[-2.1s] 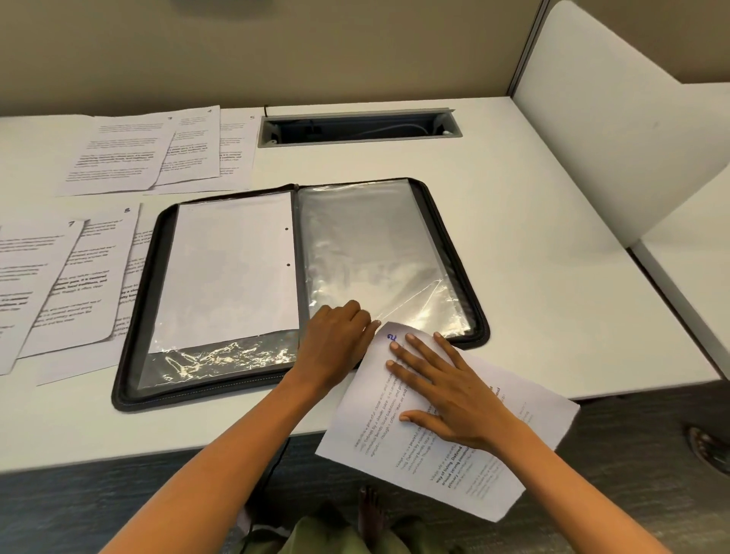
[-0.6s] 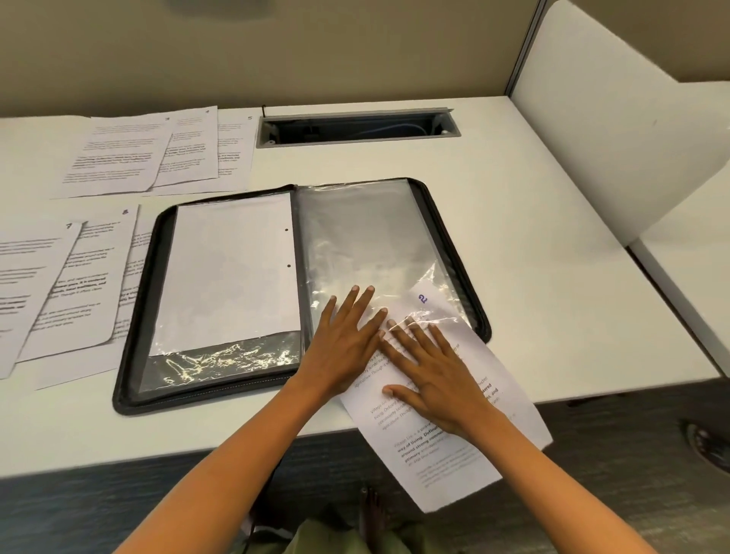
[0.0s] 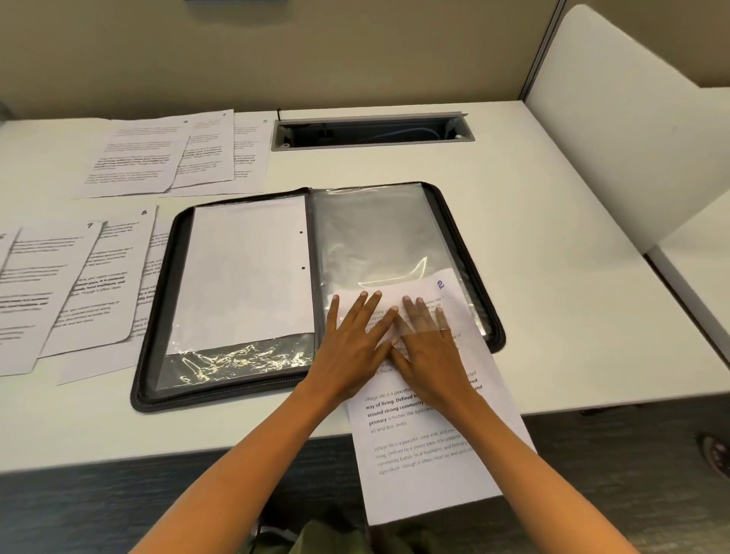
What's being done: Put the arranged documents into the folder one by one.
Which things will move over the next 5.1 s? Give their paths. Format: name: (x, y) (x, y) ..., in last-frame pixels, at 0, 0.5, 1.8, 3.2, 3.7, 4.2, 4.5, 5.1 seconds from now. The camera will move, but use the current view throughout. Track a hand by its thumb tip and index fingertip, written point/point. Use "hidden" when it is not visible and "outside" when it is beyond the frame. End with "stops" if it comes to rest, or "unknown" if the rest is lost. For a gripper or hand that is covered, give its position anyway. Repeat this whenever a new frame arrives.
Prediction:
printed sheet numbered 2: (428, 388) (401, 347) (394, 280) (384, 256) (367, 239) (260, 271) (268, 272) (295, 256)
clear plastic folder sleeve: (394, 263) (393, 263) (392, 270) (388, 269) (369, 253) (261, 288) (269, 290) (293, 282)
left hand: (391, 338)/(389, 314) (391, 335)/(397, 316) (386, 327)/(399, 297) (394, 340)/(407, 308) (344, 312)/(337, 269) (130, 286)/(161, 296) (168, 323)/(161, 311) (123, 252)/(112, 235)
right hand: (390, 340)/(394, 307) (382, 333)/(387, 303) (380, 330)/(380, 301) (457, 287)/(472, 297) (378, 259)/(385, 262) (162, 332)/(174, 337) (153, 359)/(178, 360) (129, 229)/(140, 222)

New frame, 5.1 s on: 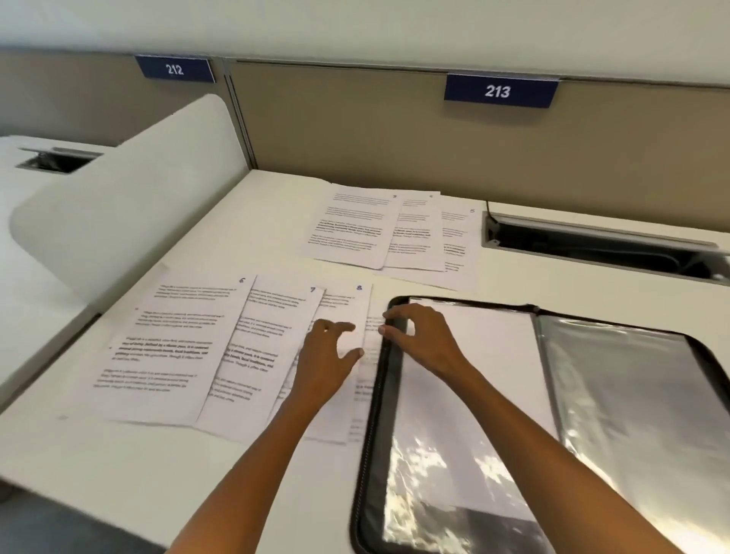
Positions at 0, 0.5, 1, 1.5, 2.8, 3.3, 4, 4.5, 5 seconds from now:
printed sheet numbered 3: (354, 225) (354, 225) (348, 224) (349, 222) outside outside outside outside outside
clear plastic folder sleeve: (644, 434) (644, 434) (644, 434) (644, 434) (644, 434) (644, 434) (569, 393) stops
left hand: (362, 346)/(353, 322) (317, 244)/(310, 234) (315, 244)/(304, 237) (316, 232)/(300, 225) outside/(681, 538) (645, 531)/(640, 491) outside outside outside
right hand: (379, 327)/(383, 317) (379, 240)/(394, 238) (369, 246)/(392, 242) (380, 229)/(387, 232) (715, 497)/(700, 452) outside outside outside outside

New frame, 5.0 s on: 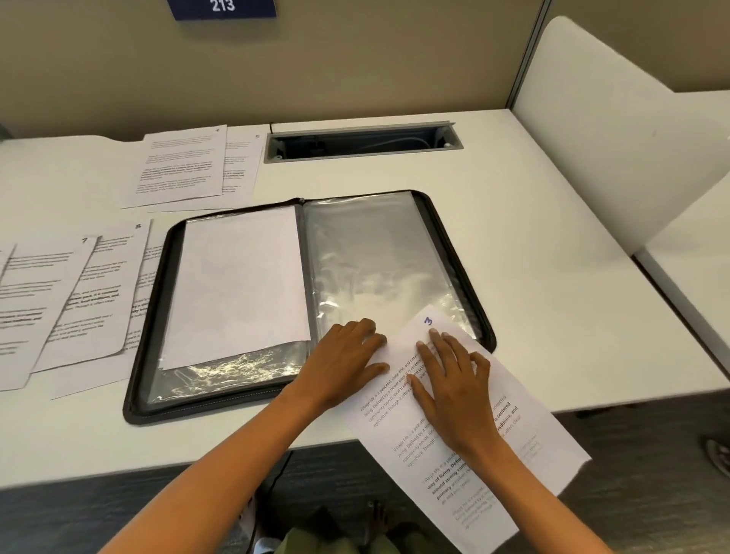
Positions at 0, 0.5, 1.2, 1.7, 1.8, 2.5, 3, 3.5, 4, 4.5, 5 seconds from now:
printed sheet numbered 3: (456, 428) (442, 406) (401, 387) (395, 356) (393, 353) (381, 290) (372, 254) (375, 257) (373, 264) (245, 240) (230, 280)
clear plastic folder sleeve: (382, 270) (381, 270) (379, 269) (380, 269) (380, 269) (382, 273) (380, 270) (382, 274) (378, 277) (251, 259) (232, 297)
left hand: (382, 367)/(378, 344) (383, 344)/(376, 350) (380, 341)/(376, 344) (380, 337)/(375, 339) (381, 340)/(375, 341) (379, 338)/(377, 340) (377, 339)/(374, 340) (376, 351)/(372, 343) (368, 347)/(364, 347) (201, 255)/(226, 249) (177, 316)/(179, 314)
right hand: (413, 371)/(423, 342) (380, 387)/(386, 341) (385, 376)/(387, 337) (386, 363)/(392, 344) (382, 370)/(390, 340) (379, 345)/(391, 328) (371, 300)/(383, 288) (452, 335)/(448, 329) (437, 307)/(437, 313) (214, 298)/(214, 290) (164, 348)/(166, 351)

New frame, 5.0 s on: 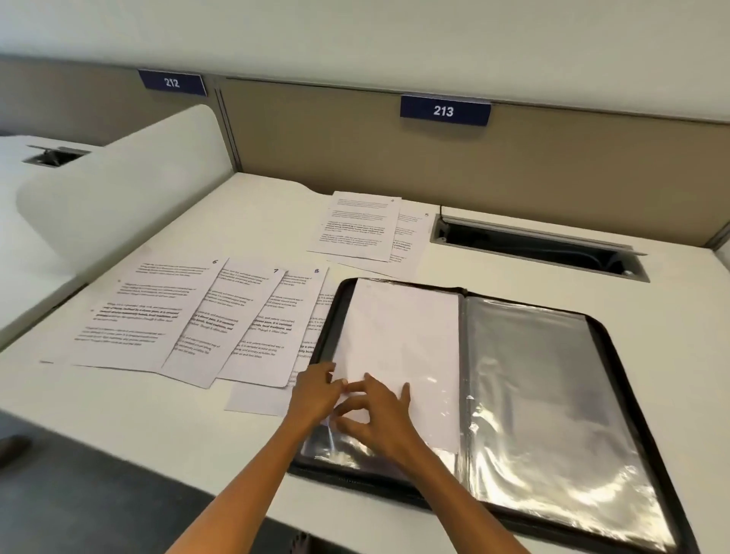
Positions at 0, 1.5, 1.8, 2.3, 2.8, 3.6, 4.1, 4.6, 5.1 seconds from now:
printed sheet numbered 4: (357, 225) (357, 225) (355, 224) (387, 228) (499, 390) outside outside outside outside
clear plastic folder sleeve: (553, 406) (553, 406) (553, 406) (553, 406) (553, 406) (553, 406) (515, 378) stops
left hand: (345, 377)/(345, 374) (322, 242)/(313, 233) (319, 239)/(310, 230) (341, 232)/(337, 221) (490, 388)/(479, 338) (499, 438)/(510, 426) (546, 509)/(542, 481) (545, 473)/(554, 462) (546, 520)/(542, 460)
right hand: (333, 409)/(331, 410) (380, 244)/(390, 241) (375, 244)/(390, 236) (421, 241)/(428, 240) (569, 424)/(575, 415) outside/(574, 523) outside/(575, 550) outside/(569, 519) (574, 552)/(604, 517)

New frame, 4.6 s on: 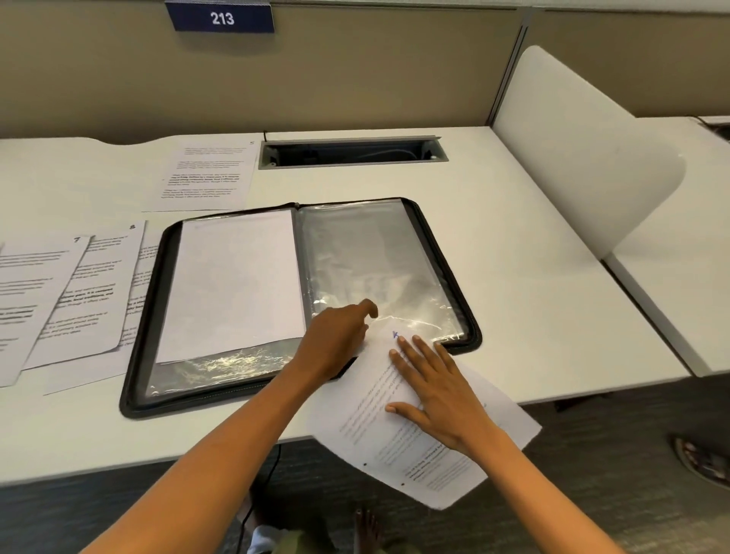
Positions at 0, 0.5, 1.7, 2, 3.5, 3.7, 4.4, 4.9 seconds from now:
printed sheet numbered 4: (420, 417) (430, 416) (404, 394) (387, 348) (371, 268) (370, 267) (367, 264) (357, 251)
left hand: (367, 319)/(373, 309) (376, 354)/(370, 313) (371, 341)/(379, 315) (373, 343)/(376, 315) (371, 331)/(379, 309) (371, 332)/(378, 312) (371, 340)/(381, 314) (350, 293)/(336, 267)
right hand: (385, 399)/(394, 347) (398, 365)/(422, 336) (384, 365)/(390, 344) (371, 329)/(380, 309) (371, 313)/(383, 300) (368, 310)/(380, 303) (445, 300)/(456, 300) (390, 266)/(390, 269)

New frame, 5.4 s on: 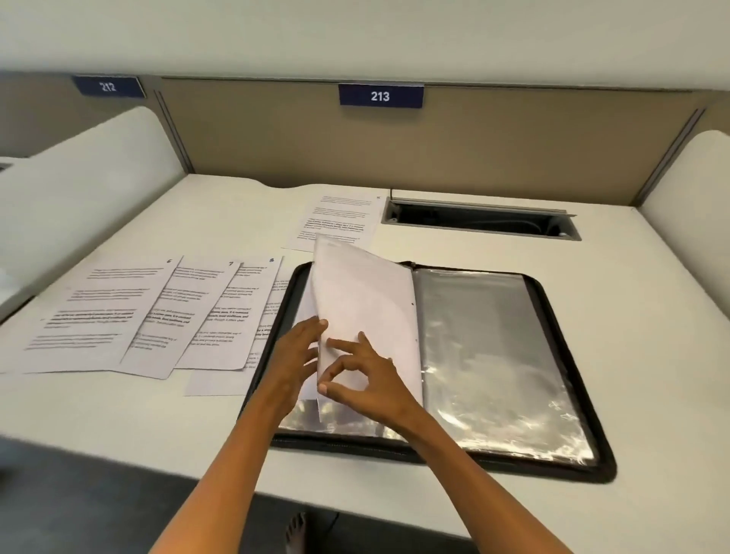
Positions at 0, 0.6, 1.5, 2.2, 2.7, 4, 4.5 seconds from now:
printed sheet numbered 4: (365, 326) (360, 331) (357, 340) stops
printed sheet numbered 5: (339, 220) (339, 220) (339, 220) (324, 219) (379, 267) (551, 518) outside
clear plastic folder sleeve: (365, 340) (354, 347) (347, 336) stops
left hand: (327, 321)/(334, 319) (318, 347)/(309, 342) (306, 233)/(295, 229) (307, 224)/(303, 223) (351, 262)/(328, 248) (464, 411)/(474, 391) (467, 443)/(477, 395)
right hand: (314, 384)/(320, 382) (325, 367)/(333, 332) (345, 238)/(357, 241) (353, 222)/(366, 219) (432, 260)/(438, 249) (506, 462)/(512, 402) (508, 500)/(514, 441)

